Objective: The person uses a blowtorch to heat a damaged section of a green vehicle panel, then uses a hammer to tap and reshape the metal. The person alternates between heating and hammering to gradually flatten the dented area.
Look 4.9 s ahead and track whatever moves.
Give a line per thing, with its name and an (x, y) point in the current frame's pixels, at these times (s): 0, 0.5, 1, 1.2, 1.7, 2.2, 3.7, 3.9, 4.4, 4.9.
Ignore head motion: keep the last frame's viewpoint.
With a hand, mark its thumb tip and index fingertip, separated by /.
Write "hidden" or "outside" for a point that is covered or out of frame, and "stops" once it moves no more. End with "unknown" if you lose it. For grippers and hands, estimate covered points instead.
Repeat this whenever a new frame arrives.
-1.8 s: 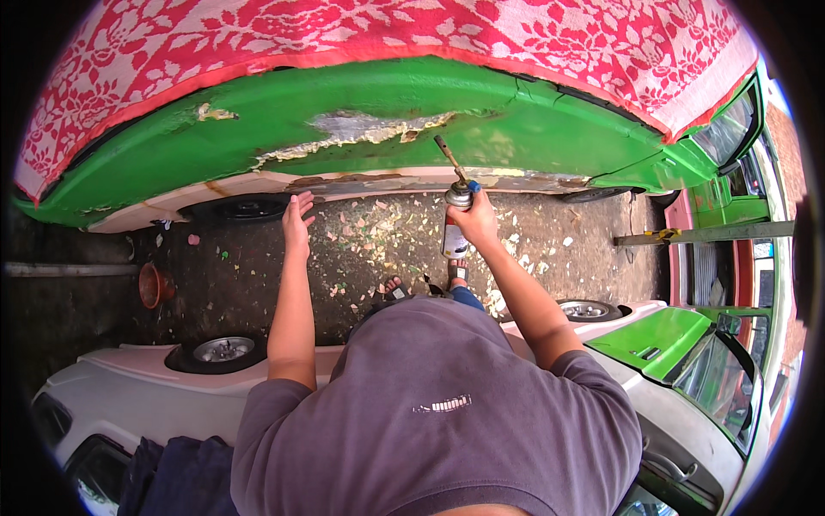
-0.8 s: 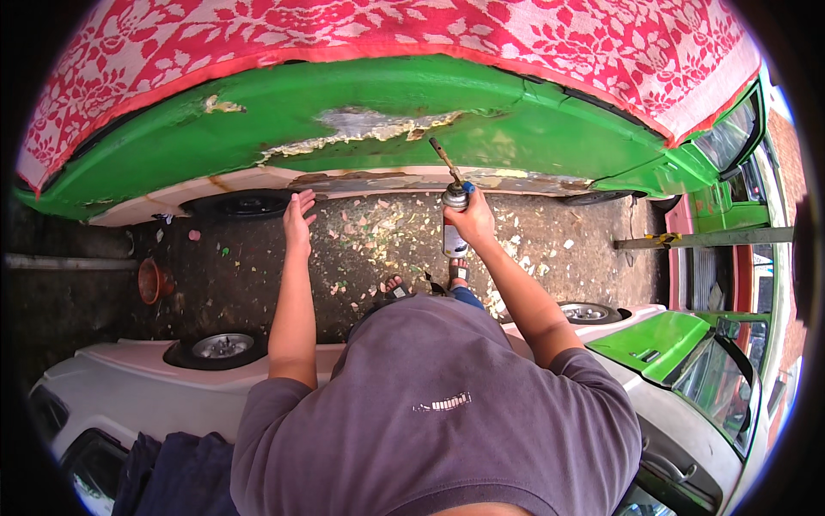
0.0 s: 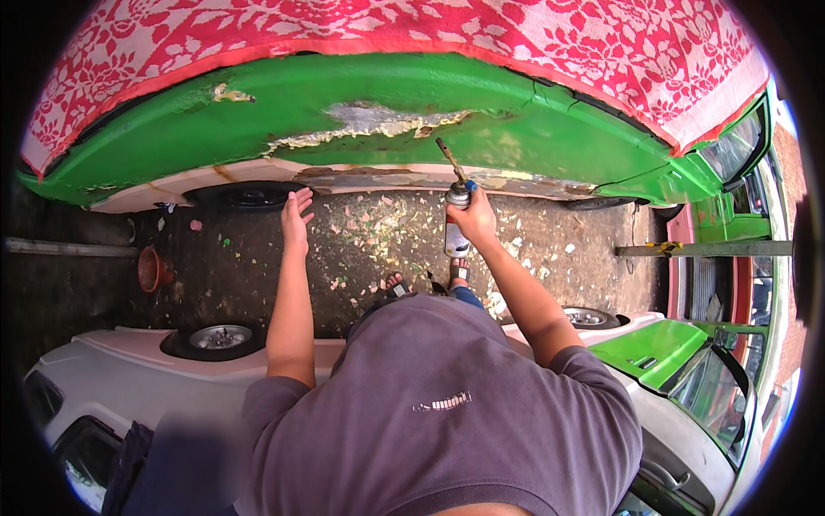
gas canister blowtorch with blue knob: (459, 196) (455, 197) (449, 198) (437, 196) (440, 194) (443, 192) (421, 208) (420, 205) (416, 202) (402, 204)
right hand: (451, 207)/(468, 187) (446, 207)/(463, 188) (440, 209)/(458, 187) (429, 208)/(446, 187) (432, 205)/(450, 185) (433, 204)/(451, 185) (406, 215)/(433, 199) (406, 213)/(432, 196) (403, 209)/(429, 193) (393, 213)/(421, 194)

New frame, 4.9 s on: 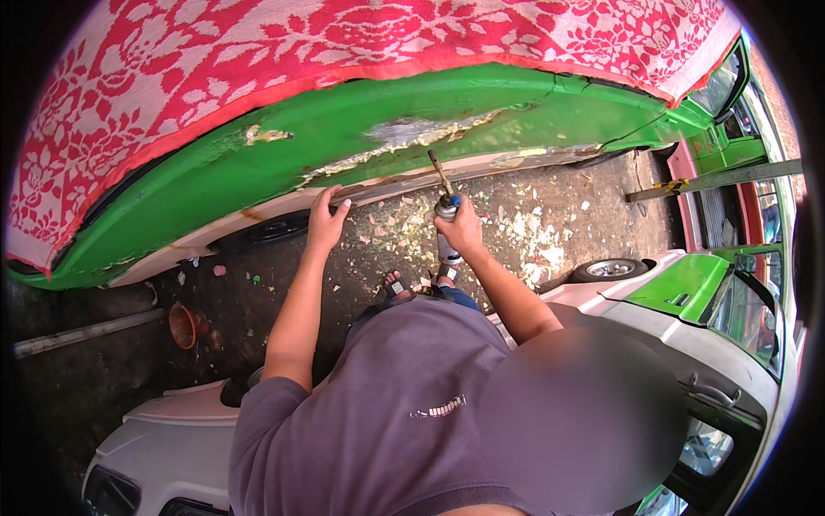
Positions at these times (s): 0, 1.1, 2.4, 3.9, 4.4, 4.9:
gas canister blowtorch with blue knob: (446, 206) (438, 209) (437, 208) (424, 211) (419, 213) (416, 216)
left hand: (348, 201)/(339, 186) (326, 204)/(318, 193) (313, 205)/(310, 196) (306, 211)/(304, 203) (304, 212)/(302, 204) (299, 212)/(298, 204)
right hand: (441, 217)/(460, 193) (429, 221)/(449, 198) (428, 219)/(448, 194) (416, 222)/(434, 196) (412, 223)/(431, 196) (409, 227)/(426, 199)

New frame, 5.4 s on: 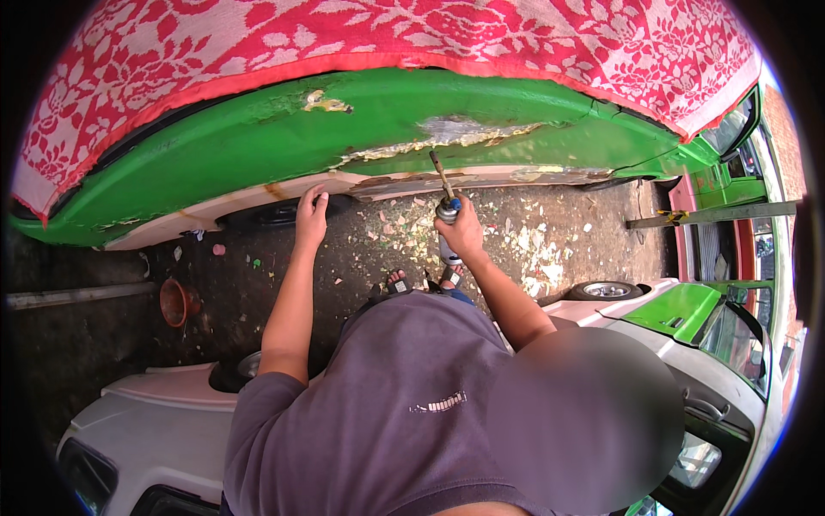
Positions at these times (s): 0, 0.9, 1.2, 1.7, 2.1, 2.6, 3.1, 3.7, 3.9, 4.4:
gas canister blowtorch with blue knob: (449, 209) (438, 206) (442, 205) (472, 206) (434, 211) (432, 206) (432, 209) (432, 207) (429, 205) (418, 211)
left hand: (324, 193)/(322, 187) (321, 195)/(319, 188) (321, 195)/(320, 187) (322, 194)/(321, 187) (323, 191)/(322, 184) (319, 196)/(317, 189) (318, 196)/(317, 188) (309, 208)/(306, 200) (306, 214)/(303, 205) (284, 204)/(284, 197)
right hand: (438, 221)/(457, 197) (431, 216)/(450, 191) (432, 217)/(452, 191) (459, 217)/(482, 195) (426, 223)/(443, 197) (424, 218)/(441, 191) (425, 220)/(444, 193) (427, 219)/(442, 191) (424, 220)/(439, 190) (409, 223)/(427, 197)

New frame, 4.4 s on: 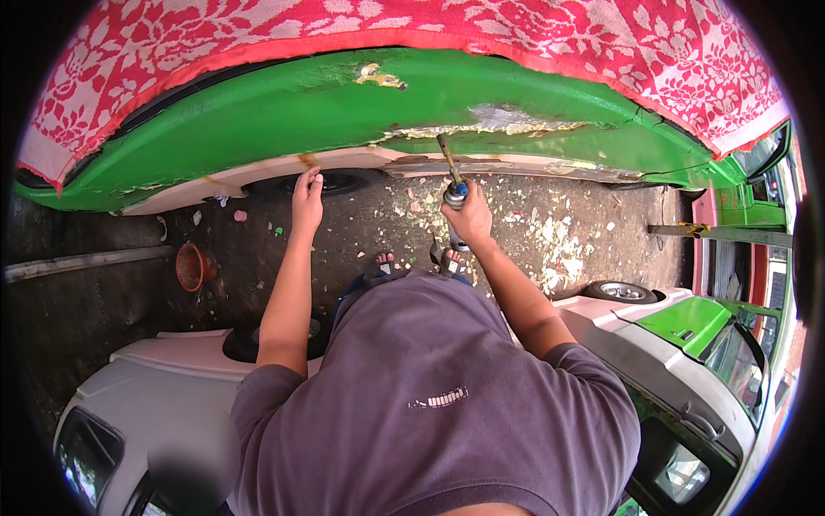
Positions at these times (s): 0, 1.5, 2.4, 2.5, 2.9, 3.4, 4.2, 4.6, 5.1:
gas canister blowtorch with blue knob: (455, 195) (440, 197) (441, 198) (439, 198) (442, 199) (440, 198) (450, 203) (438, 201) (426, 203)
left hand: (318, 177)/(317, 169) (315, 174)/(316, 167) (314, 173)/(315, 166) (313, 173)/(315, 166) (314, 172)/(316, 164) (313, 171)/(316, 165) (306, 176)/(308, 168) (304, 172)/(307, 165) (300, 170)/(304, 162)
right hand: (445, 206)/(465, 182) (428, 205)/(454, 187) (427, 208)/(454, 190) (427, 208)/(453, 190) (429, 209)/(453, 192) (430, 208)/(454, 192) (434, 211)/(459, 196) (424, 209)/(450, 195) (414, 211)/(440, 195)

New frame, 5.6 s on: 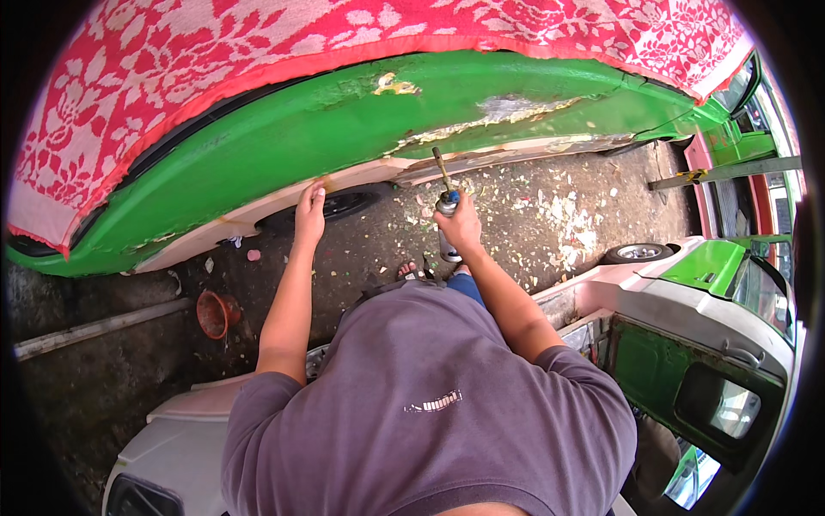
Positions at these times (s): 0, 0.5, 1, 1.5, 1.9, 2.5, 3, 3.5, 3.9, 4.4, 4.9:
gas canister blowtorch with blue knob: (447, 203) (441, 206) (439, 203) (441, 200) (444, 198) (444, 202) (436, 203) (435, 205) stops
right hand: (437, 214)/(459, 192) (433, 218)/(451, 193) (431, 215)/(450, 190) (432, 213)/(453, 189) (432, 211)/(454, 187) (433, 214)/(453, 189) (428, 216)/(447, 190) (426, 217)/(444, 191) (424, 218)/(442, 192) stops

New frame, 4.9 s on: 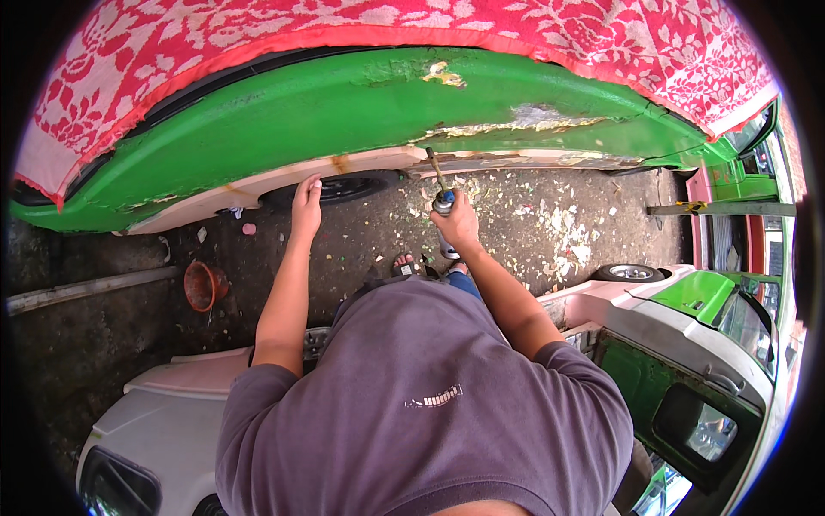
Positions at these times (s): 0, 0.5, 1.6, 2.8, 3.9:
gas canister blowtorch with blue knob: (443, 201) (445, 203) (449, 206) (475, 201) (469, 200)
right hand: (435, 213)/(454, 192) (437, 214)/(456, 192) (441, 217)/(461, 194) (463, 213)/(485, 193) (459, 210)/(478, 191)

